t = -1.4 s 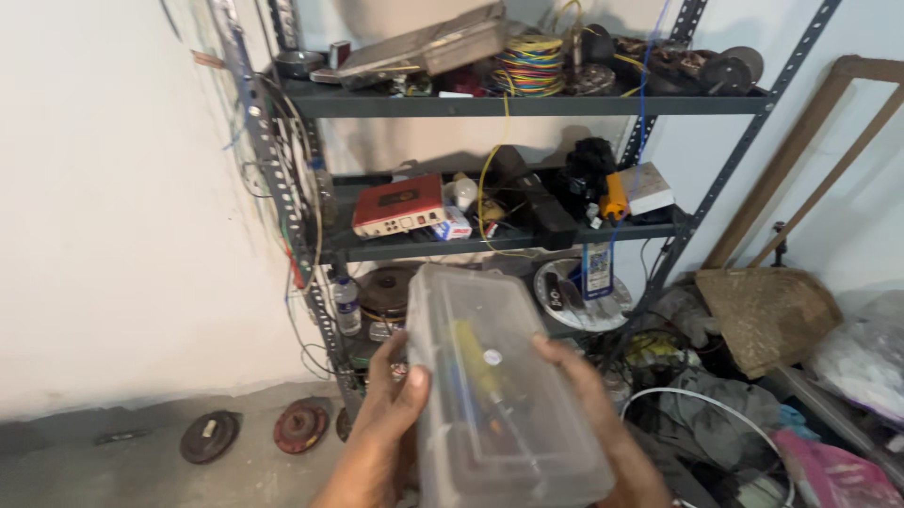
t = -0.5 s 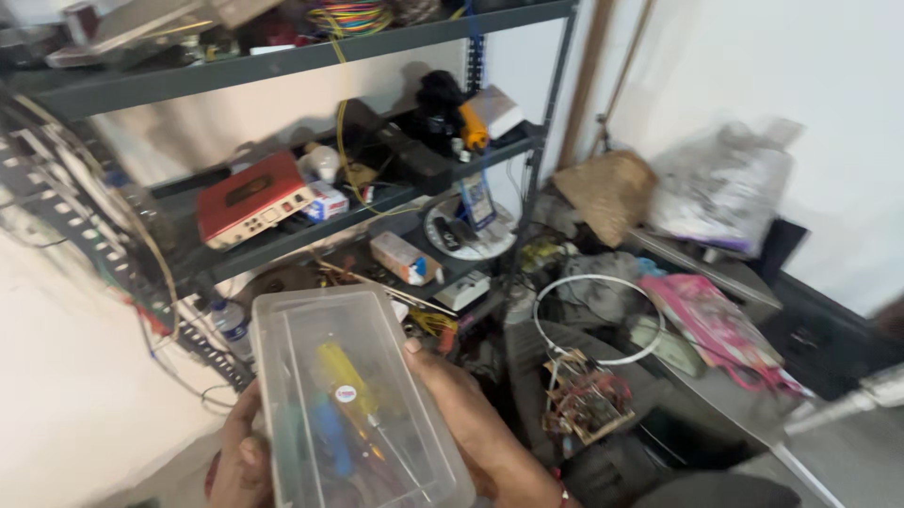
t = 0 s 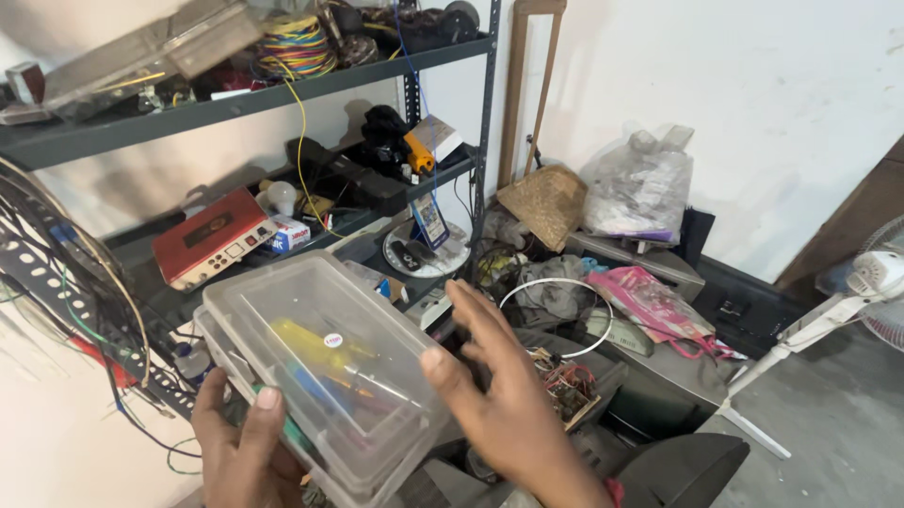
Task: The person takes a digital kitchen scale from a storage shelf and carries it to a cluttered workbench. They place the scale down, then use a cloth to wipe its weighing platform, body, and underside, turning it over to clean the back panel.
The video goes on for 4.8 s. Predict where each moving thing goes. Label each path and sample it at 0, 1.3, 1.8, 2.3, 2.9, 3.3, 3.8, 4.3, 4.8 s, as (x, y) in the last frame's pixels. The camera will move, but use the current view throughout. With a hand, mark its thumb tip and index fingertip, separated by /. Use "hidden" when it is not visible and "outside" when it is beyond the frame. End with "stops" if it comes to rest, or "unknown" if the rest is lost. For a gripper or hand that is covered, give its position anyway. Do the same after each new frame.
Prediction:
clear plastic toolbox: (328, 370) (348, 335) (167, 453) outside hidden hidden hidden hidden hidden
left hand: (266, 393)/(225, 374) (327, 337)/(247, 358) outside unknown
right hand: (436, 354)/(455, 294) (437, 335)/(422, 294) (253, 416)/(270, 345) outside unknown

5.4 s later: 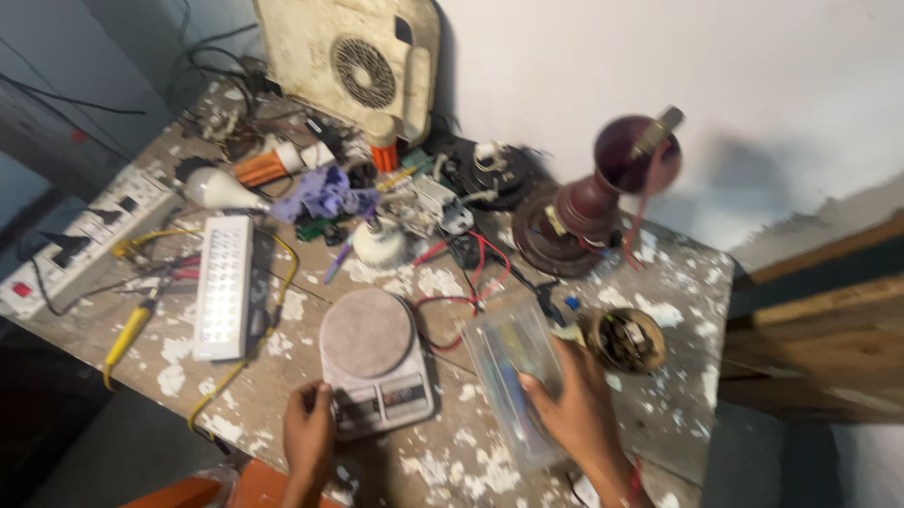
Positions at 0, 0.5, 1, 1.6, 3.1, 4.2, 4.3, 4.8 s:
clear plastic toolbox: (520, 378) (514, 369) (524, 375) (542, 402) stops
white digital kitchen scale: (374, 360) (374, 360) (374, 360) (374, 360) (374, 360) (384, 383) (387, 383) (379, 376)
left hand: (324, 386)/(322, 384) (330, 384)/(328, 372) (334, 385)/(332, 375) (337, 354)/(338, 346) (321, 321)/(321, 305) (331, 333)/(342, 321) (332, 330)/(342, 319) (332, 322)/(346, 311)
right hand: (526, 378)/(555, 338) (490, 398)/(533, 335) (492, 397)/(535, 337) (467, 363)/(486, 352) (425, 374)/(447, 369) (424, 355)/(442, 356) (428, 351)/(447, 345) (436, 351)/(433, 340)

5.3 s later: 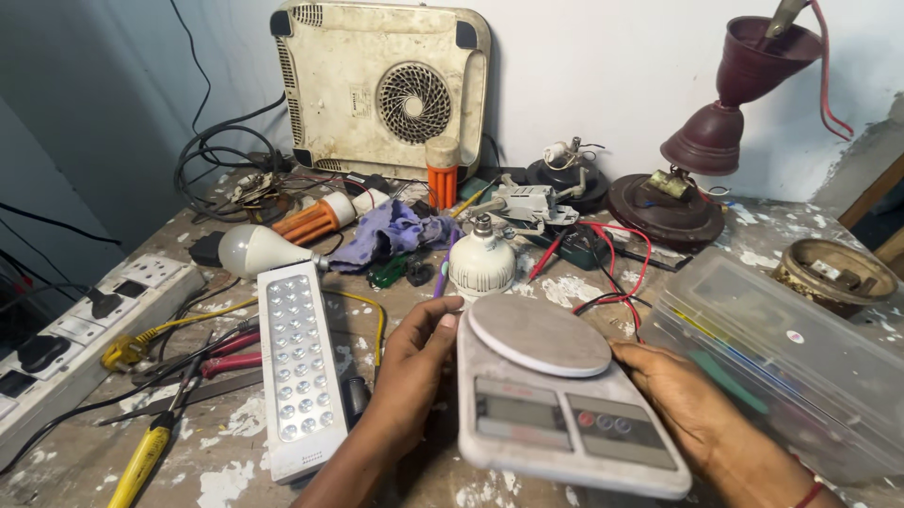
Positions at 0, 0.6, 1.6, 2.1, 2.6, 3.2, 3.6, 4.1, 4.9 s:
white digital kitchen scale: (558, 388) (538, 382) (532, 387) (551, 381) (700, 354) (604, 360) (600, 342) (567, 384) (551, 384)
left hand: (451, 320)/(462, 310) (473, 334)/(468, 304) (474, 339)/(470, 307) (501, 347)/(491, 302) (582, 313)/(573, 250) (536, 284)/(538, 268) (527, 292)/(541, 286) (513, 308)/(508, 293) (497, 327)/(486, 307)
right hand: (613, 350)/(585, 357) (605, 332)/(582, 315) (596, 360)/(590, 337) (571, 427)/(581, 316) (624, 378)/(631, 339) (613, 379)/(631, 297) (582, 380)/(661, 273) (565, 394)/(602, 321) (558, 412)/(590, 325)

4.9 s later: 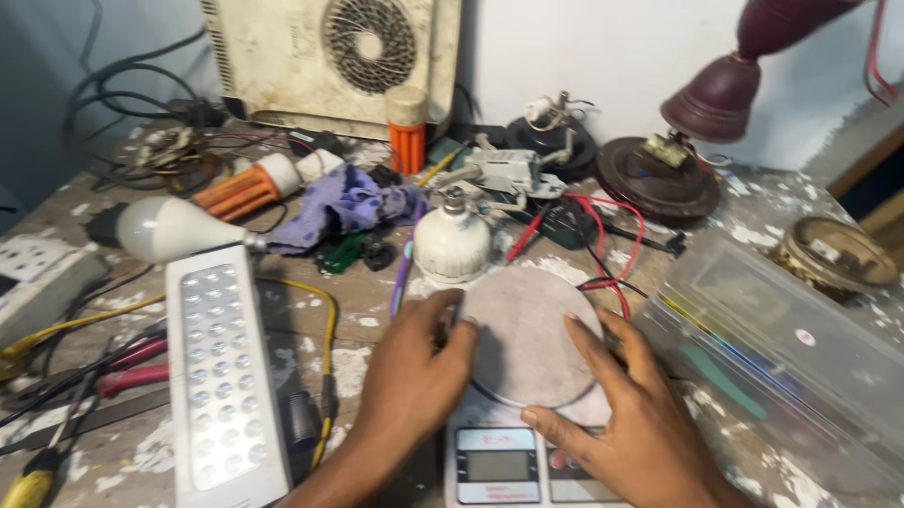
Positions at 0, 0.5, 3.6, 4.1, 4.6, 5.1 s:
white digital kitchen scale: (525, 384) (534, 375) (447, 364) stops
purple dotted cloth: (339, 207) (339, 207) (339, 207) (339, 207) (339, 207) (364, 192)
left hand: (466, 323)/(454, 296) (455, 319)/(435, 289) (467, 296)/(402, 290) (466, 300)/(399, 283) (363, 230)/(326, 223) (345, 211)/(307, 193)
right hand: (533, 418)/(571, 318) (540, 407)/(555, 329) unknown

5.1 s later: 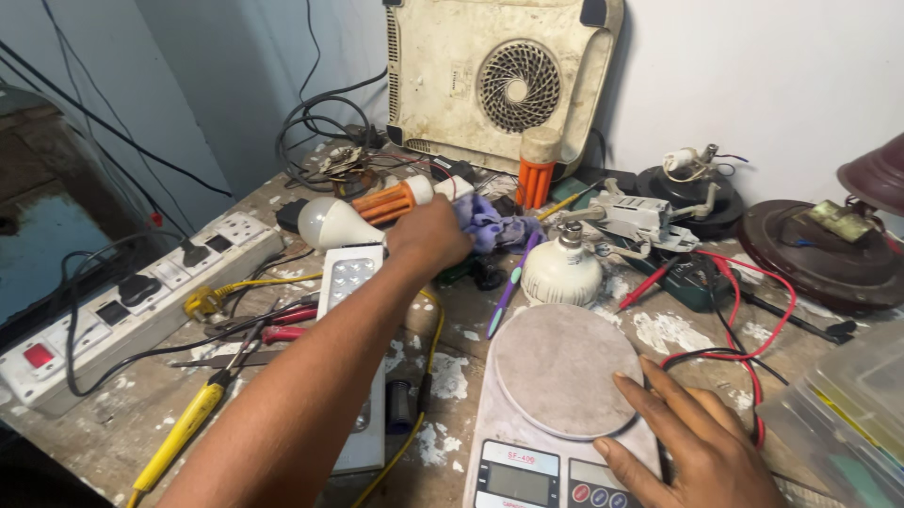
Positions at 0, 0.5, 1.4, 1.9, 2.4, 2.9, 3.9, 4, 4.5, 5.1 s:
white digital kitchen scale: (562, 412) (562, 412) (562, 412) (562, 412) (562, 412) (574, 434) (546, 429) (542, 420) stops
purple dotted cloth: (490, 223) (504, 209) (573, 324) (660, 407) (681, 379) (722, 392) (649, 446) (547, 462) (588, 507) (605, 506)
left hand: (470, 238)/(441, 216) (490, 194)/(464, 195) (567, 293)/(564, 282) (640, 427)/(634, 382) (543, 333)/(514, 295) (508, 357)/(496, 341) (500, 410)/(519, 320) (485, 388)/(520, 322) (466, 368)/(514, 333) (470, 360)/(514, 334)
right hand: (607, 448)/(622, 377) (609, 448)/(618, 369) (611, 454)/(663, 358) (639, 446)/(683, 364) (669, 409)/(705, 366) (704, 399)/(731, 368) outside/(621, 438) outside/(551, 448) outside/(572, 489) outside/(586, 484)

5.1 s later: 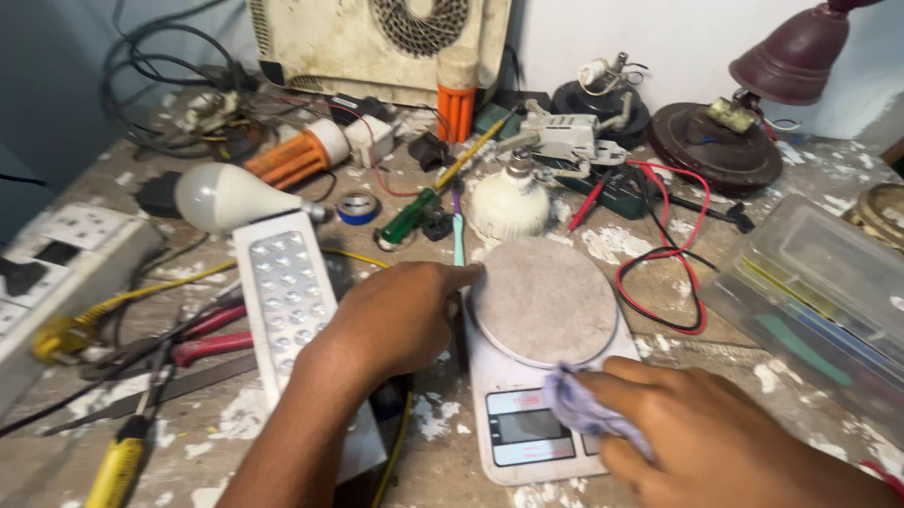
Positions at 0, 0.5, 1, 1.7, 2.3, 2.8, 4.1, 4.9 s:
purple dotted cloth: (586, 406) (484, 362) (649, 348) (624, 460) (482, 400) (629, 310) (631, 385) (525, 415)
left hand: (441, 311)/(476, 273) (444, 309)/(468, 274) (476, 332)/(477, 269) (477, 331)/(474, 270) (463, 309)/(473, 271) (508, 319)/(471, 286) (507, 363)/(465, 280) (488, 362)/(459, 288)
right hand: (607, 445)/(569, 393) (525, 403)/(497, 361) (657, 376)/(639, 340) (663, 497)/(611, 452) (543, 448)/(499, 390) (665, 349)/(630, 291) (661, 414)/(613, 373) (569, 453)/(526, 401)

